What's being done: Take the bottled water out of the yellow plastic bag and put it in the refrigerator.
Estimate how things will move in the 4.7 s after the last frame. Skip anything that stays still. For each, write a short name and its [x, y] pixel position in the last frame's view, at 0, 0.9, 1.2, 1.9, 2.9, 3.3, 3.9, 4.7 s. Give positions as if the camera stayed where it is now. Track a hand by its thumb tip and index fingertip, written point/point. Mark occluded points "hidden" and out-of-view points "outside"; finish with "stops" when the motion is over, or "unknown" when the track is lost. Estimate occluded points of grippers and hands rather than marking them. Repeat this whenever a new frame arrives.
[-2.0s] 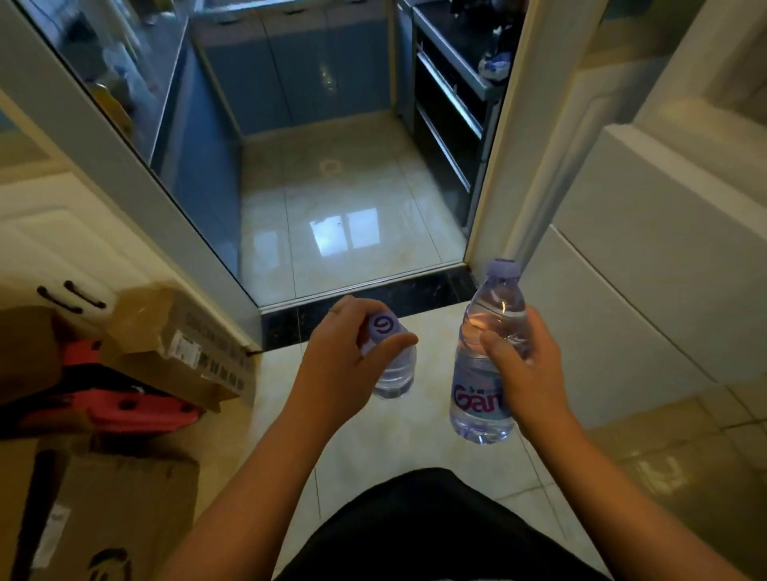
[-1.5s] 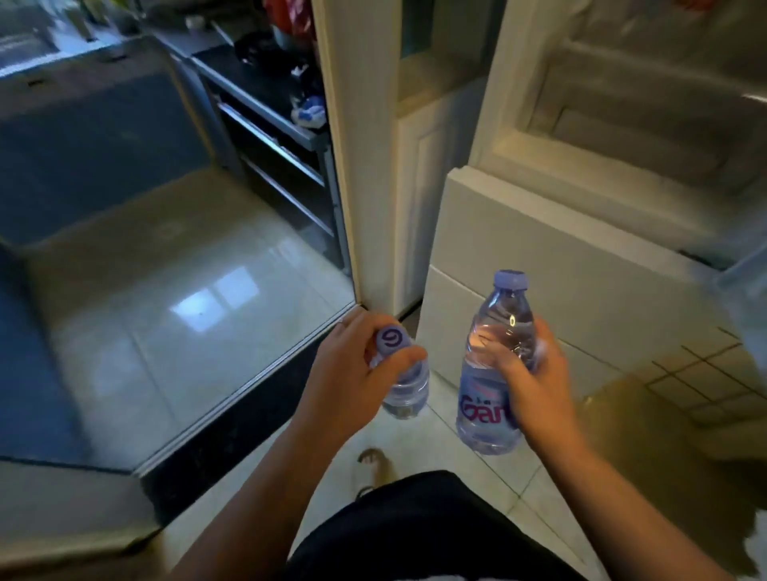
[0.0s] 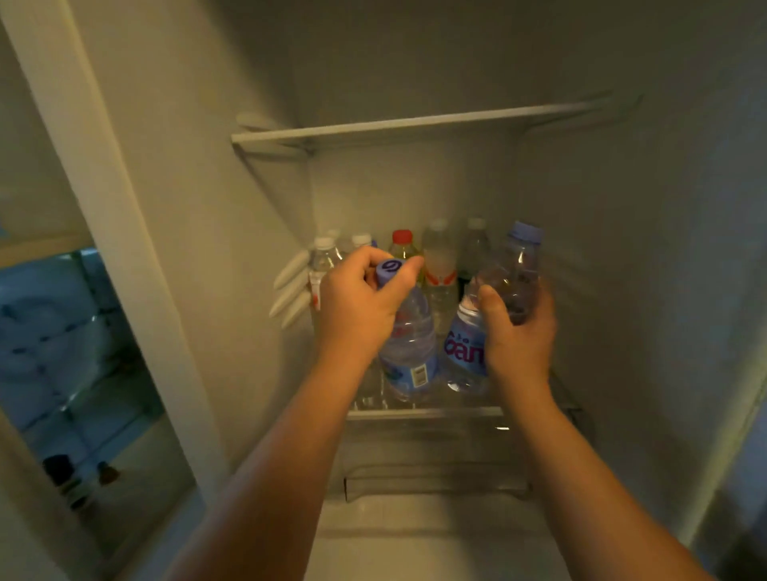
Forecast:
purple-capped water bottle: [406, 333] [456, 336] [454, 334] [445, 307] [442, 298] [442, 298] [442, 298] hidden
purple-capped Ganten water bottle: [491, 314] [511, 337] [510, 338] [489, 306] [483, 296] [483, 296] [483, 296] hidden
left hand: [415, 257]/[397, 277] [465, 307]/[456, 278] [463, 362]/[437, 305] [444, 351]/[429, 346] [420, 381]/[411, 372] [392, 473]/[374, 415] outside unknown
right hand: [481, 289]/[499, 269] [488, 343]/[512, 316] [494, 386]/[505, 358] [484, 345]/[487, 346] [457, 390]/[473, 349] [438, 488]/[456, 425] outside unknown

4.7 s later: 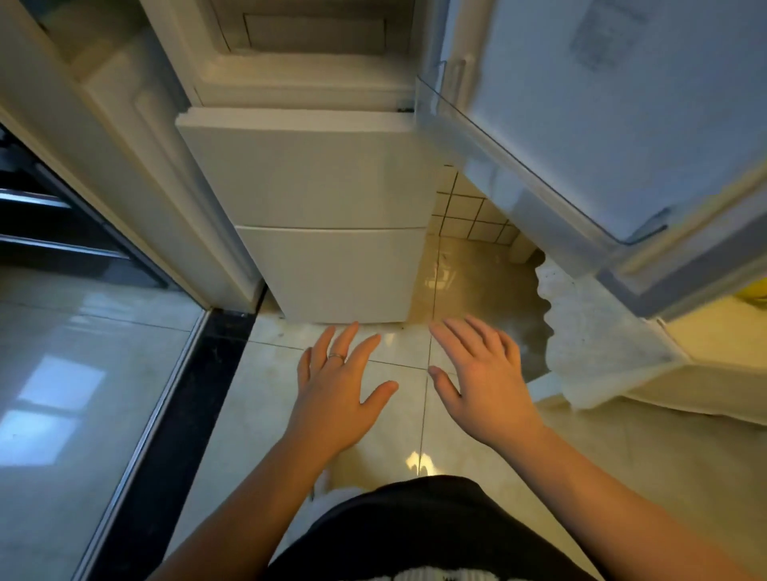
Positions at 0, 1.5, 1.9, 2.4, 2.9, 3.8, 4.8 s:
white-capped red-label water bottle: hidden [738, 191] [738, 191] [738, 191] [735, 184] [764, 202] outside
left hand: [394, 375]/[376, 329] outside outside outside [754, 200]/[742, 172] outside outside
right hand: [433, 369]/[435, 329] outside outside outside outside outside outside

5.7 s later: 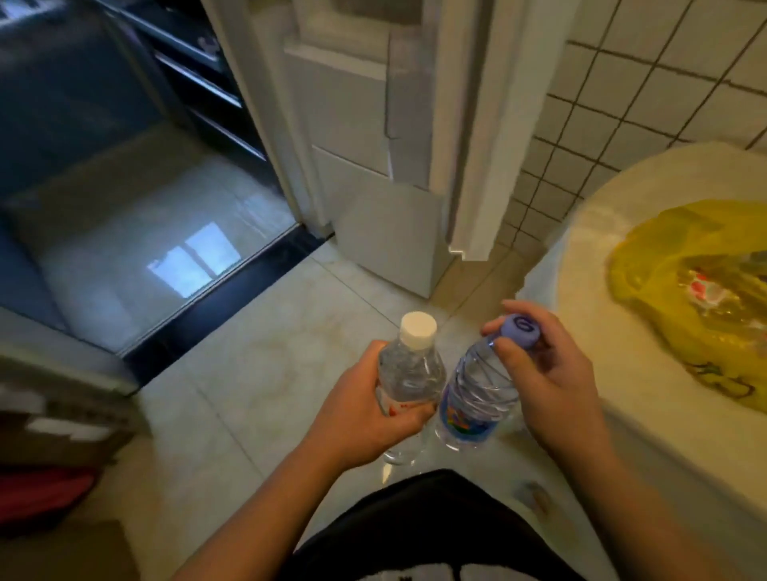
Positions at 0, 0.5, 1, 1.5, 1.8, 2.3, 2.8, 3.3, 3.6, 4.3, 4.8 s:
white-capped red-label water bottle: [409, 386] [143, 370] [99, 218] [174, 109] [224, 46] outside outside outside outside outside outside
purple-capped water bottle: [482, 387] [195, 325] [141, 176] [193, 71] [238, 24] outside outside outside outside outside outside
left hand: [436, 403]/[416, 355] [175, 368]/[147, 349] [129, 220]/[94, 208] [190, 111]/[180, 99] [233, 57]/[229, 35] outside outside outside outside outside outside
right hand: [495, 343]/[498, 314] [216, 285]/[204, 259] [149, 155]/[141, 136] [210, 59]/[210, 41] [262, 19]/outside outside outside outside outside outside outside

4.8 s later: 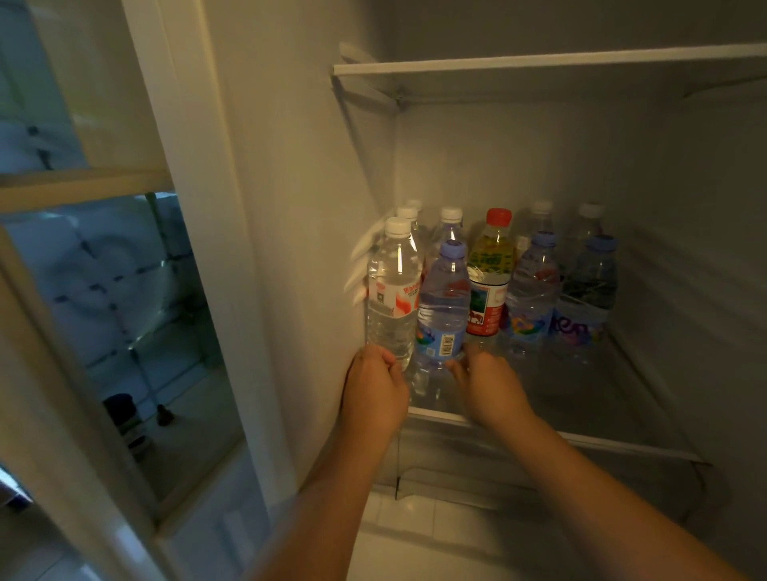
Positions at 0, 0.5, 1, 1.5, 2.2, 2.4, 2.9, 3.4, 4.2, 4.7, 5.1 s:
left hand: [395, 364]/[394, 364] [406, 387]/[401, 372] outside/[391, 523] outside unknown
right hand: [448, 360]/[455, 358] [458, 386]/[465, 353] outside/[469, 523] outside unknown

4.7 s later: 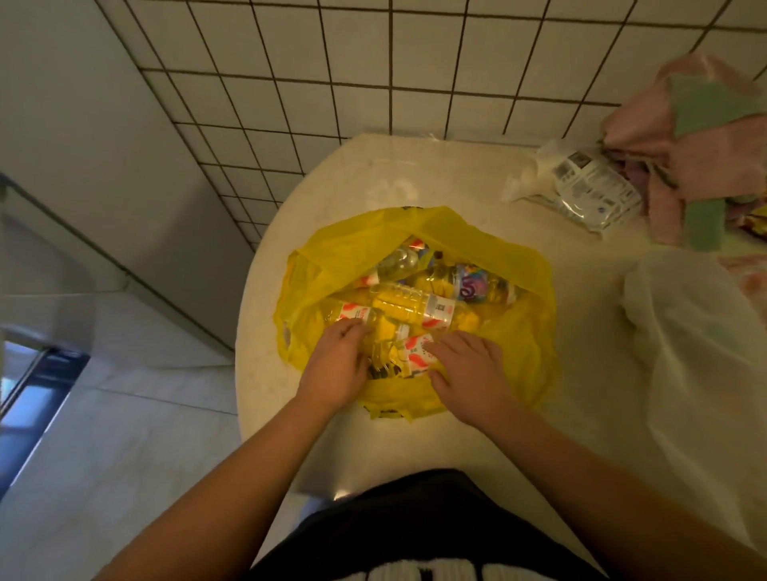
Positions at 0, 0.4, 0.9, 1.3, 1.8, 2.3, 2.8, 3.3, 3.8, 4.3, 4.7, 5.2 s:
white-capped red-label water bottle: [356, 316] [370, 325] [376, 326] [373, 325] [384, 297] [347, 363] outside outside outside outside outside outside
white-capped red-label water bottle: [413, 353] [413, 354] [413, 356] [409, 357] [452, 322] [456, 350] [246, 541] outside outside outside outside outside
left hand: [362, 360]/[368, 328] [363, 344]/[369, 299] [363, 324]/[359, 299] [364, 330]/[358, 303] [398, 312]/[373, 276] [376, 377]/[337, 332] [172, 575]/[109, 539] outside outside outside outside outside
right hand: [430, 377]/[425, 352] [427, 359]/[426, 325] [445, 358]/[432, 322] [456, 348]/[435, 321] [462, 295]/[471, 287] [467, 296]/[484, 298] [204, 508]/[243, 481] outside outside outside outside outside

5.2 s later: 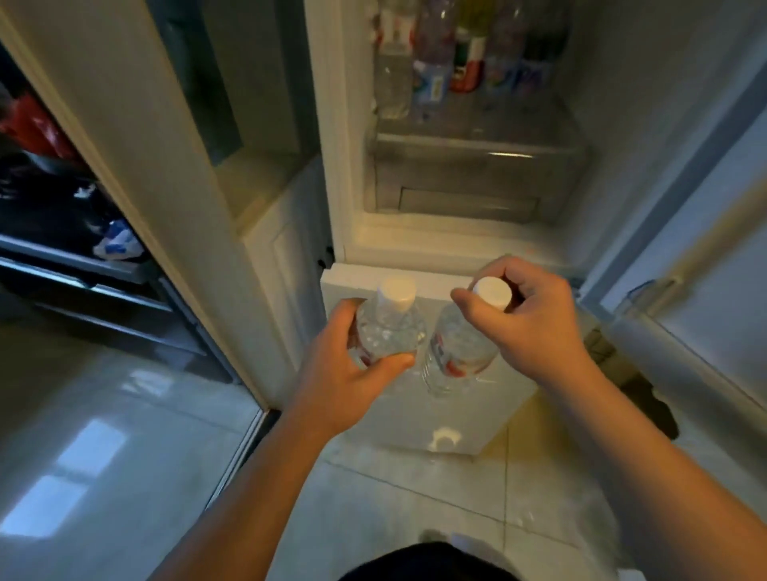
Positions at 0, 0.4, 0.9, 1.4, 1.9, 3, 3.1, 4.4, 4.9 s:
white-capped red-label water bottle: [389, 333] [484, 93] outside [506, 13] [496, 3] outside outside [501, 38] [501, 38]
white-capped red-label water bottle: [465, 339] [534, 116] [556, 9] [541, 26] [529, 8] [522, 11] [523, 11] [540, 39] [540, 39]
left hand: [412, 355]/[384, 306] [470, 178]/[454, 128] [503, 42]/outside [500, 61]/[492, 27] [485, 100]/[468, 57] [461, 100]/[452, 120] [461, 99]/[451, 120] [435, 411]/[417, 361] outside/[512, 537]
right hand: [455, 288]/[474, 292] [526, 73]/[544, 94] outside outside [512, 50]/[521, 49] [499, 104]/[504, 102] [498, 107]/[503, 102] [497, 409]/[503, 364] outside/[607, 546]

